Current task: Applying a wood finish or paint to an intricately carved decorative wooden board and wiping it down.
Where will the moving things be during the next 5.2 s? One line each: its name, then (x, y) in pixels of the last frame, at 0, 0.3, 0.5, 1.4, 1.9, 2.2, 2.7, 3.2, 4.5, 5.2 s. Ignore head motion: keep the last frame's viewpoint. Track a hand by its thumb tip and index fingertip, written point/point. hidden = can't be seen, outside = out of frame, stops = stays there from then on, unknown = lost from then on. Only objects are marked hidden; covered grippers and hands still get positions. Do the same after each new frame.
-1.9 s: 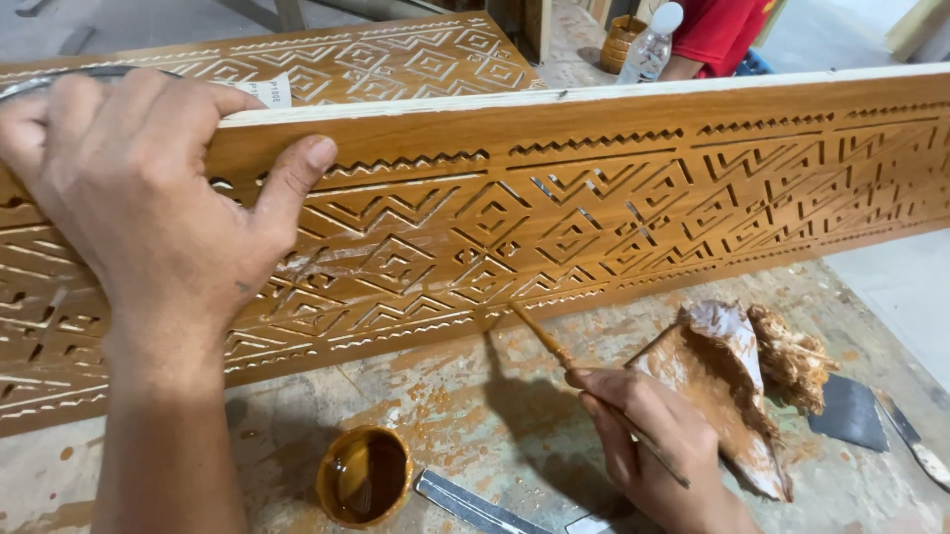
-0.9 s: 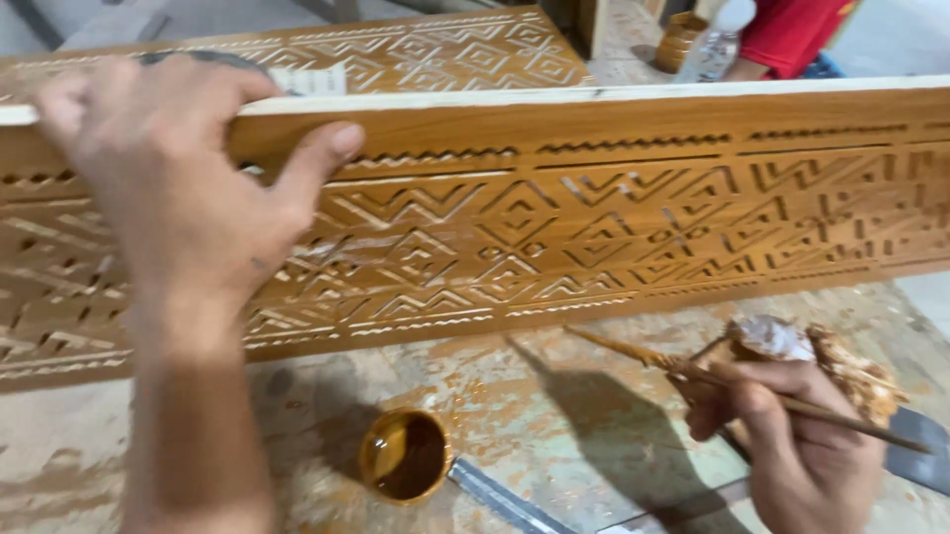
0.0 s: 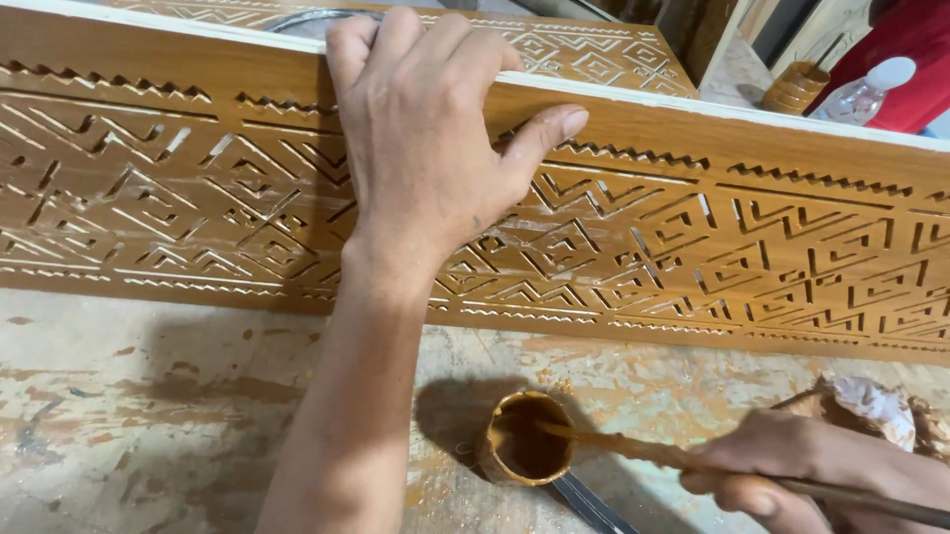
thin wooden paintbrush: (727, 470) (721, 497) (698, 519) (750, 447) (711, 430) (734, 439) (712, 432) (708, 440) (729, 432) (715, 438)
left hand: (571, 121)/(510, 70) (571, 119)/(517, 73) (575, 122)/(516, 77) (557, 128)/(507, 86) (546, 138)/(496, 91) (545, 140)/(496, 96) (542, 138)/(498, 98) (531, 144)/(490, 99) (517, 152)/(475, 105) (523, 150)/(483, 98)
right hand: (732, 489)/(705, 457) outside/(759, 518) outside/(893, 530) (758, 486)/(755, 461) (725, 449)/(717, 425) (733, 450)/(736, 432) (710, 441)/(717, 427) (713, 447)/(716, 434) (719, 436)/(730, 427) (708, 439)/(725, 432)

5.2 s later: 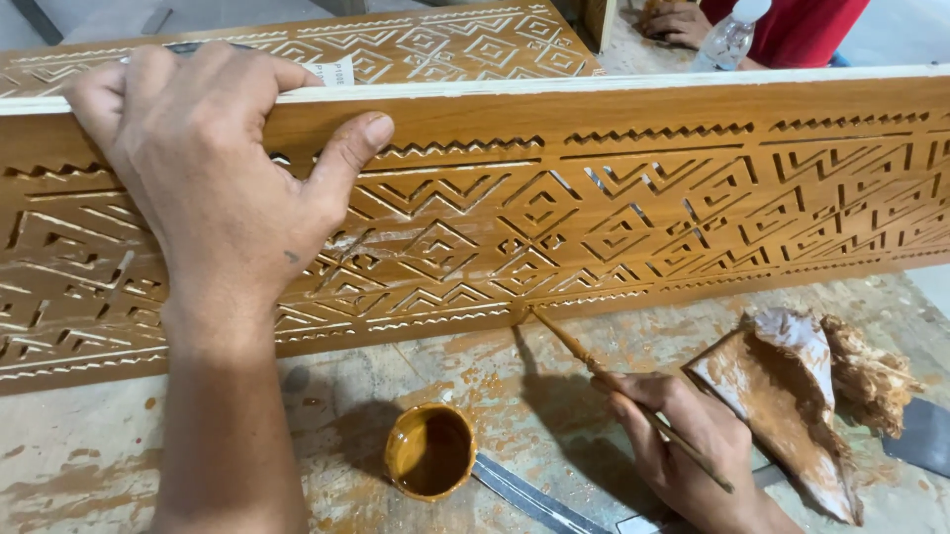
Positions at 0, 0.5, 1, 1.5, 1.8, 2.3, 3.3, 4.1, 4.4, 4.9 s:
thin wooden paintbrush: (623, 395) (601, 398) (612, 396) (619, 389) (616, 388) (664, 456) (663, 426) (675, 452) (698, 381) (655, 389)
left hand: (349, 156)/(293, 111) (346, 157)/(290, 119) (343, 157)/(288, 123) (346, 156)/(289, 118) (353, 150)/(296, 108) (378, 125)/(297, 94) (375, 122)/(298, 92) (368, 134)/(300, 100) (357, 146)/(304, 109) (355, 146)/(299, 111)
right hand: (618, 397)/(630, 387) (598, 406)/(603, 393) (608, 408)/(612, 394) (618, 397)/(621, 382) (618, 402)/(621, 385) (683, 418)/(662, 417) (655, 407)/(647, 424) (716, 480)/(684, 445) (705, 398)/(693, 373) (661, 400)/(655, 383)

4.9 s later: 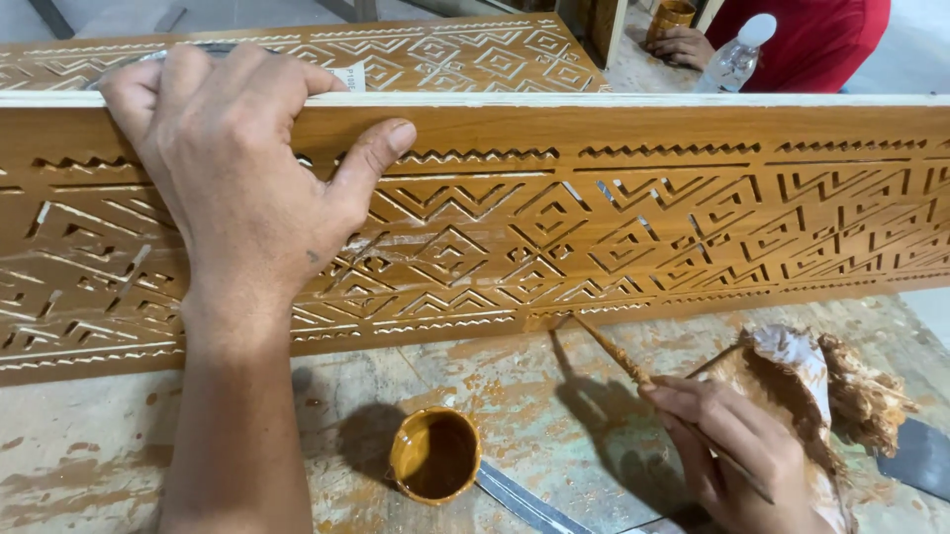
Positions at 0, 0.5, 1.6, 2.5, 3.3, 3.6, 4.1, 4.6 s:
thin wooden paintbrush: (663, 402) (652, 404) (661, 401) (668, 398) (642, 415) (635, 410) (636, 407) (710, 430)
left hand: (377, 155)/(324, 119) (374, 161)/(322, 119) (367, 162)/(316, 122) (359, 165)/(308, 128) (357, 164)/(310, 135) (357, 167)/(313, 135) (368, 163)/(321, 125) (395, 140)/(325, 112)
right hand: (670, 413)/(664, 396) (660, 417)/(658, 401) (658, 406)/(670, 397) (663, 410)/(669, 395) (667, 470)/(639, 421) (664, 465)/(634, 421) (661, 469)/(634, 417) (710, 424)/(689, 407)

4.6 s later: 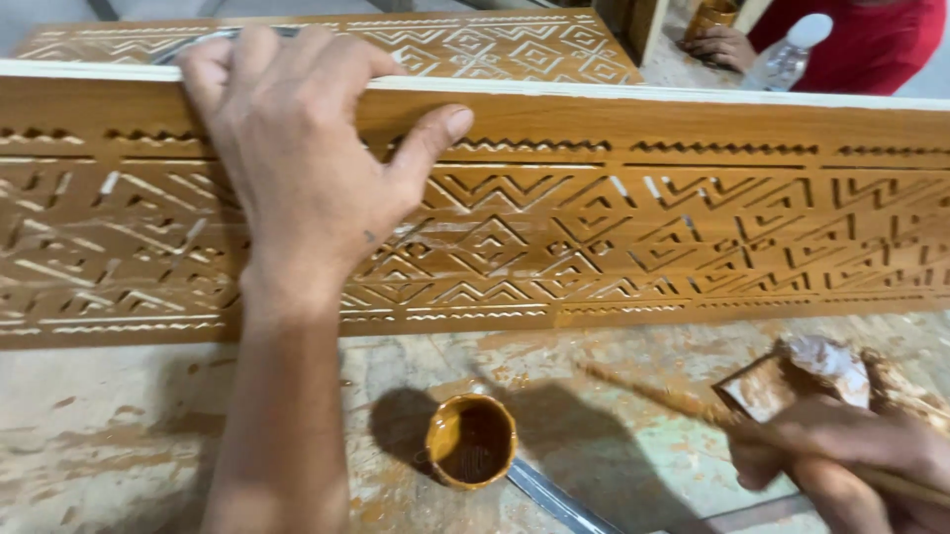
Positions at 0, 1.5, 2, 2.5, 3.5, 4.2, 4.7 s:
thin wooden paintbrush: (750, 430) hidden hidden (670, 432) (744, 390) (700, 385) (698, 393)
left hand: (451, 121)/(385, 90) (447, 96)/(396, 20) (436, 85)/(383, 11) (465, 98)/(401, 42) (415, 138)/(384, 107) (411, 141)/(380, 113) (408, 142)/(377, 113)

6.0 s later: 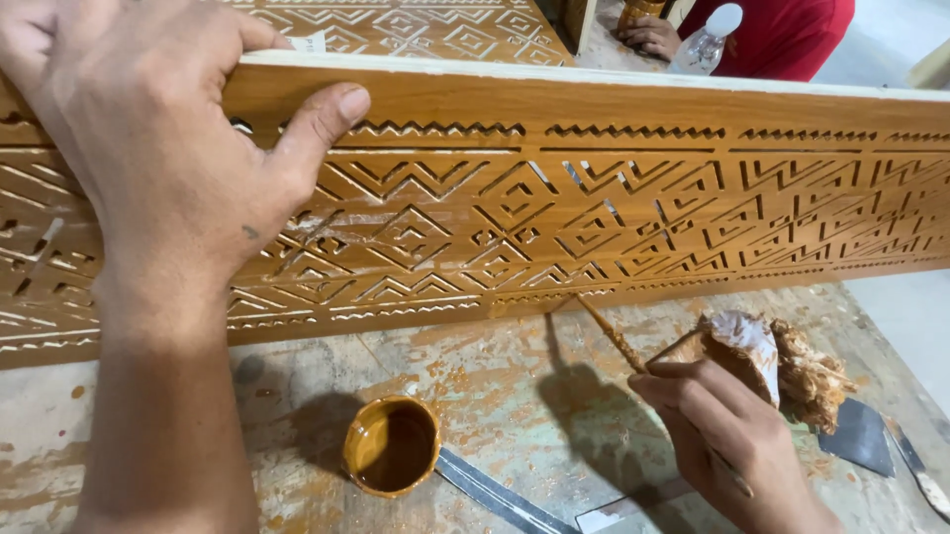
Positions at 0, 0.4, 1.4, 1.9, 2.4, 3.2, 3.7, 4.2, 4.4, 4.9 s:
thin wooden paintbrush: (655, 386) (646, 380) (664, 374) (692, 365) (693, 362) (489, 455) (632, 431) (620, 500) (712, 417) (675, 392)
left hand: (297, 143)/(244, 108) (302, 142)/(253, 107) (300, 137)/(255, 105) (303, 130)/(256, 101) (319, 131)/(263, 95) (337, 103)/(242, 53) (342, 110)/(253, 61) (326, 127)/(268, 87) (306, 140)/(253, 103) (284, 146)/(237, 114)
right hand: (661, 399)/(641, 383) (656, 401)/(636, 382) (669, 388)/(651, 373) (688, 370)/(689, 356) (689, 370)/(695, 357) (445, 481)/(452, 458) (663, 434)/(650, 403) (637, 529)/(626, 496) (711, 441)/(700, 424) (693, 406)/(664, 388)

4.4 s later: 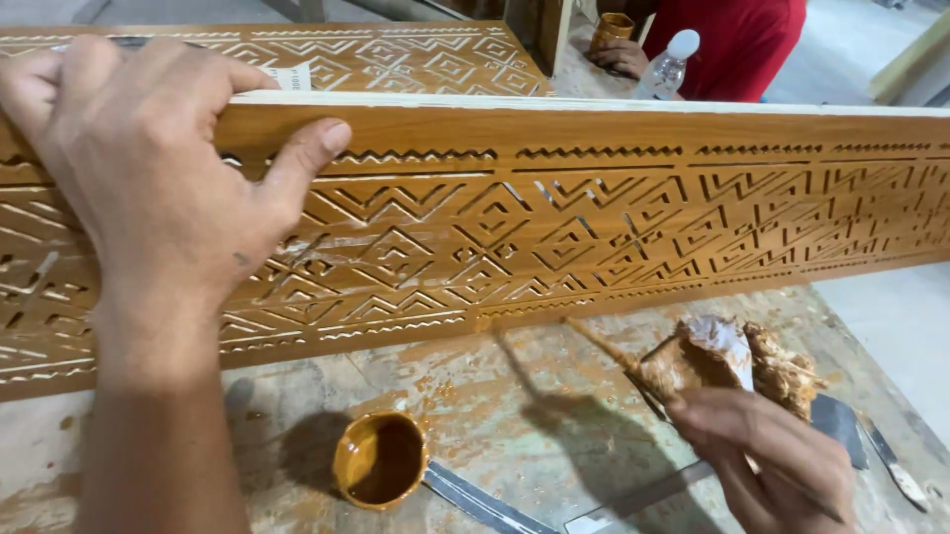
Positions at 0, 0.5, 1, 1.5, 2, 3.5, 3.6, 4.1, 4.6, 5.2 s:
thin wooden paintbrush: (690, 411) (656, 390) (678, 377) (660, 382) (654, 386) (672, 415) (670, 434) (470, 505) (573, 499) (491, 509)
left hand: (294, 165)/(243, 132) (273, 171)/(228, 143) (285, 171)/(231, 133) (284, 169)/(231, 138) (285, 172)/(235, 138) (302, 161)/(254, 121) (305, 158)/(245, 121) (315, 159)/(265, 132) (319, 154)/(256, 121) (308, 159)/(253, 122)
right hand: (691, 434)/(679, 418) (674, 402)/(645, 386) (681, 389)/(680, 370) (660, 397)/(650, 379) (656, 405)/(649, 390) (656, 424)/(644, 410) (707, 419)/(692, 394) (439, 520)/(450, 491) (601, 521)/(592, 502) outside/(508, 500)

